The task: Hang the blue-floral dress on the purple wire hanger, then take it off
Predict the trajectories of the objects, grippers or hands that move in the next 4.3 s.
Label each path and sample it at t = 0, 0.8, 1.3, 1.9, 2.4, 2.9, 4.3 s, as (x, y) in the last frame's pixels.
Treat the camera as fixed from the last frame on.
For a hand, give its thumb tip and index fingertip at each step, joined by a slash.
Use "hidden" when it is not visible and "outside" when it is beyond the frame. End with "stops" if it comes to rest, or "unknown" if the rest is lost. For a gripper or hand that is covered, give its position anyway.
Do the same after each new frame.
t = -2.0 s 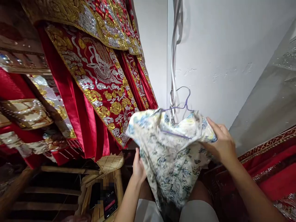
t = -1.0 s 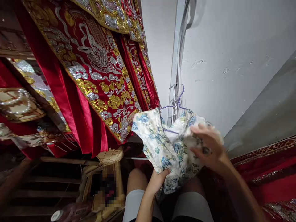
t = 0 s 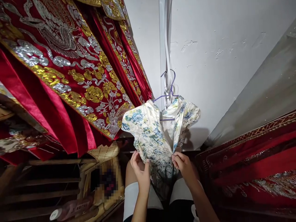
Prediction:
blue-floral dress: (160, 141) (170, 134) (171, 138) (164, 128) (174, 146) (171, 163) (169, 141)
purple wire hanger: (167, 101) (167, 101) (167, 101) (167, 101) (167, 101) (167, 101) (182, 106)
left hand: (149, 159)/(141, 153) (174, 158)/(177, 160) (167, 132)/(169, 123) (121, 107)/(124, 112) (145, 134)/(146, 138) (183, 158)/(188, 154) (150, 118)/(152, 117)
right hand: (171, 155)/(176, 163) (182, 124)/(181, 128) (179, 115)/(178, 121) (176, 133)/(174, 140) (182, 154)/(185, 164) (175, 140)/(171, 147) (189, 137)/(178, 127)

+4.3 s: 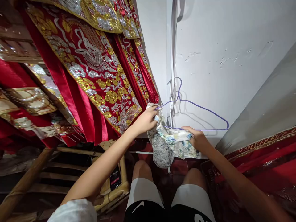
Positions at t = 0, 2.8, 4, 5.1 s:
blue-floral dress: (170, 142) (165, 140) (174, 130) (164, 127)
purple wire hanger: (181, 110) (171, 105) stops
left hand: (154, 119)/(157, 119) (162, 158)/(163, 153) (175, 158)/(174, 154) (133, 107)/(136, 110)
right hand: (191, 140)/(181, 130) (172, 155)/(173, 161) (176, 140)/(174, 146) (176, 129)/(178, 137)

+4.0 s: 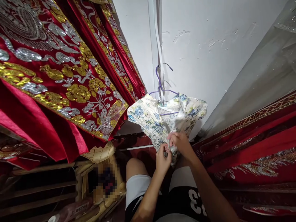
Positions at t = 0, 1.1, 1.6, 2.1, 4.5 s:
blue-floral dress: (166, 123) (157, 122) (166, 137) (170, 158) (170, 128)
purple wire hanger: (162, 96) (162, 96) (162, 96) (162, 96) (153, 88)
left hand: (169, 151)/(168, 147) (115, 105)/(119, 107) (136, 137)/(137, 138) (169, 148)/(168, 136) (131, 108)/(135, 106)
right hand: (169, 134)/(168, 140) (169, 123)/(172, 130) (168, 153)/(172, 161) unknown

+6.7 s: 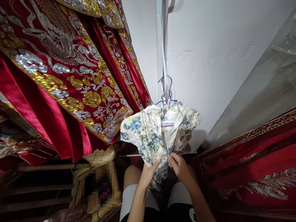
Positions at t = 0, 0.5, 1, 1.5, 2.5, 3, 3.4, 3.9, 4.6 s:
blue-floral dress: (160, 136) (158, 138) (163, 132) (168, 134) (162, 130) (170, 146) (173, 161) (168, 157) (164, 143)
left hand: (160, 159)/(156, 150) (157, 159)/(152, 151) (157, 162)/(155, 158) (171, 163)/(172, 168) unknown
right hand: (167, 155)/(170, 164) (167, 157)/(172, 166) (165, 162)/(167, 170) (178, 125)/(178, 133) (173, 133)/(175, 141) (177, 158)/(181, 169) (180, 141)/(163, 148) (177, 124)/(173, 117) (188, 125)/(192, 129)

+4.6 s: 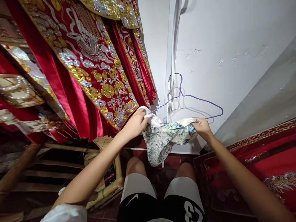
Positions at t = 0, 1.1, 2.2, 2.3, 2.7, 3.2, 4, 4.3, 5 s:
blue-floral dress: (166, 136) (174, 139) (162, 165) (146, 163) (163, 133) (161, 135) (171, 128) (169, 128) (168, 132)
purple wire hanger: (182, 104) (182, 104) hidden hidden hidden (170, 102) stops
left hand: (148, 116)/(145, 122) (152, 113)/(154, 114) unknown

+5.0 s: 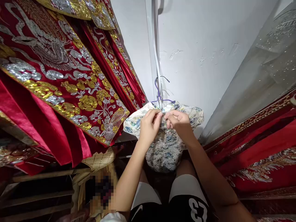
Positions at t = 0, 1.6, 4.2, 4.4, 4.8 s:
blue-floral dress: (164, 137) (173, 167) (160, 147) (166, 140) (169, 138)
purple wire hanger: (161, 102) (161, 102) (161, 102) (161, 101) (130, 113)
left hand: (161, 114)/(163, 114) (167, 159)/(164, 161) (127, 117)/(137, 118) (127, 115)/(132, 116) (128, 104)/(129, 115)
right hand: (165, 114)/(165, 120) (170, 150)/(172, 149) (197, 113)/(181, 115) (204, 103)/(193, 107) (207, 109)/(176, 131)

